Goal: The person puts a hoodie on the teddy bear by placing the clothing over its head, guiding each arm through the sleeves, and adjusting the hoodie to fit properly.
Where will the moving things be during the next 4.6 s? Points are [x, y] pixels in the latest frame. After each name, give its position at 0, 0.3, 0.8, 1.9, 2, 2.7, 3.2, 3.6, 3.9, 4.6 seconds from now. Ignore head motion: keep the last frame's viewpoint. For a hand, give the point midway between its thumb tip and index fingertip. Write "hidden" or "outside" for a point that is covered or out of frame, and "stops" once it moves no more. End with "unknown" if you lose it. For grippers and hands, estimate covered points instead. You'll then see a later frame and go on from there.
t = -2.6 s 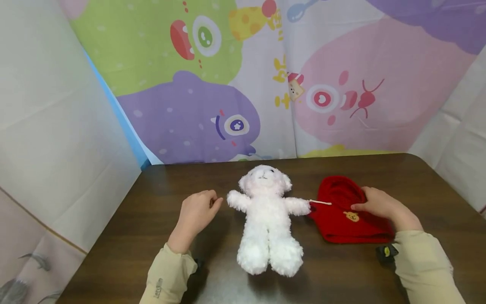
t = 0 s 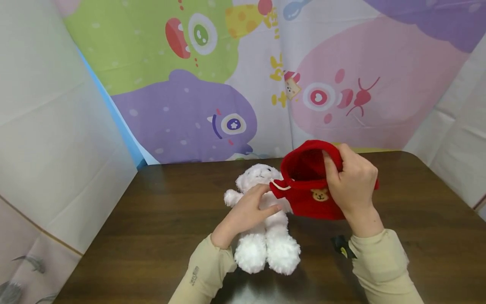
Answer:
white teddy bear: [269, 223] [269, 223] [269, 223] [269, 223] [269, 223] [269, 223] [269, 223] [269, 223] [270, 222] [284, 230]
red toy hoodie: [314, 182] [303, 185] [282, 182] [267, 180] [266, 178] [268, 182] [265, 186] [266, 186] [269, 188] [281, 194]
left hand: [276, 193] [269, 184] [259, 183] [237, 177] [236, 175] [237, 175] [236, 185] [242, 186] [247, 189] [257, 194]
right hand: [322, 153] [316, 155] [290, 170] [291, 171] [292, 169] [290, 171] [288, 181] [288, 179] [286, 183] [300, 194]

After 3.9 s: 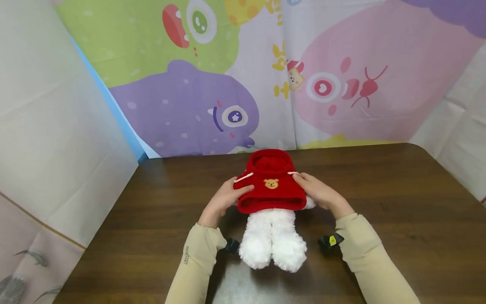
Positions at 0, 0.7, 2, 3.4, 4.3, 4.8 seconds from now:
white teddy bear: [271, 217] [285, 225] [284, 220] stops
red toy hoodie: [271, 182] [284, 188] [284, 188] [279, 176] [279, 152] [278, 140]
left hand: [249, 183] [259, 188] [261, 191] [258, 165] [257, 135] [258, 133]
right hand: [288, 176] [302, 187] [298, 194] [294, 162] [295, 135] [293, 133]

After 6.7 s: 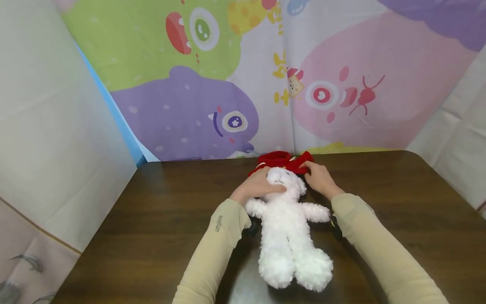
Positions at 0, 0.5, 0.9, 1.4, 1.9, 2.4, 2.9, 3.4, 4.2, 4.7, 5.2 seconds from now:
white teddy bear: [285, 225] [288, 220] [291, 222] [291, 222] [294, 222] [300, 226] [301, 232] stops
red toy hoodie: [281, 162] [280, 160] [281, 162] [282, 163] [281, 163] [286, 165] [284, 169] [281, 170] [278, 169] [280, 171] [282, 172]
left hand: [274, 176] [269, 171] [268, 170] [270, 171] [272, 173] [270, 176] [268, 180] [269, 180] [269, 184] [266, 186] [262, 184]
right hand: [298, 170] [294, 170] [292, 176] [292, 170] [286, 171] [289, 181] [287, 188] [287, 184] [289, 187] stops

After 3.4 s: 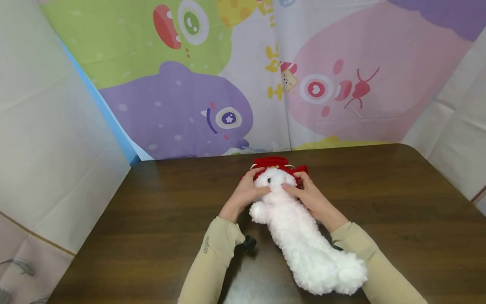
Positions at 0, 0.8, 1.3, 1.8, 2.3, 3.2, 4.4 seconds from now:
left hand: [265, 176] [264, 180] [261, 183] [258, 181] [260, 180] [257, 184] [270, 193]
right hand: [282, 180] [284, 183] [284, 186] [288, 184] [286, 179] [286, 176] [291, 175]

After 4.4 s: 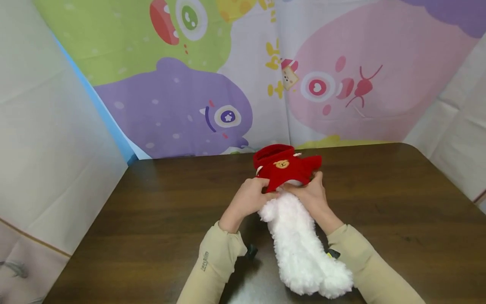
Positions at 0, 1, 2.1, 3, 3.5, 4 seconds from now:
white teddy bear: [294, 229] [271, 225] [268, 226] [268, 230] stops
red toy hoodie: [283, 167] [275, 175] [276, 175] [275, 184] [276, 186] [269, 184]
left hand: [270, 194] [260, 184] [258, 172] [273, 196] [269, 197] [238, 182]
right hand: [291, 175] [281, 189] [288, 176] [293, 186] [289, 197] [288, 190]

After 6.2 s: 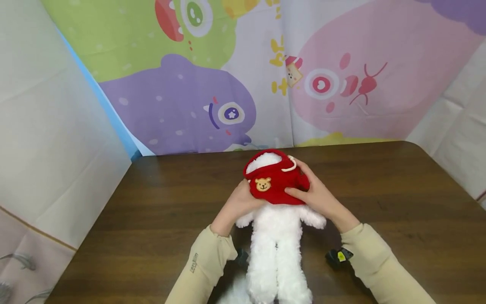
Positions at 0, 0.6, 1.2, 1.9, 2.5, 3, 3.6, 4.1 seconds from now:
red toy hoodie: [275, 181] [278, 179] [274, 175] [277, 179] [279, 185] [281, 191] [283, 194] [283, 189]
left hand: [269, 183] [263, 180] [259, 178] [259, 181] [259, 176] [261, 182] [265, 185] [265, 180]
right hand: [283, 173] [291, 177] [290, 177] [292, 177] [292, 180] [293, 184] [298, 186] [286, 180]

